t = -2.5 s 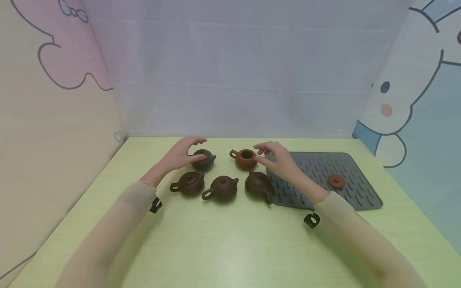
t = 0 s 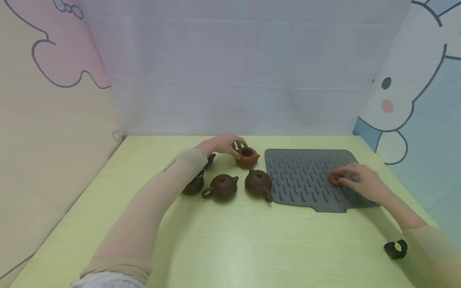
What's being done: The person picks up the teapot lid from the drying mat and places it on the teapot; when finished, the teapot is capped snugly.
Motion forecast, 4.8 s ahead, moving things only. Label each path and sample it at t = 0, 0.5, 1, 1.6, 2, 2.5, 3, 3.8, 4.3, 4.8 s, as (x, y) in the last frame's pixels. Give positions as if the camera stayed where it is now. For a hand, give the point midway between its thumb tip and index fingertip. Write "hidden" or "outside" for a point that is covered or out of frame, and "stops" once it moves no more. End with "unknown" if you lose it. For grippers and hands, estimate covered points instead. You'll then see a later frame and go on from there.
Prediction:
red-orange teapot lid: (336, 178) (336, 178) (330, 175) (298, 161) (278, 154) (259, 150) (251, 149) (247, 150) stops
right hand: (335, 176) (336, 176) (329, 173) (298, 160) (277, 152) (257, 147) (250, 147) (246, 148) stops

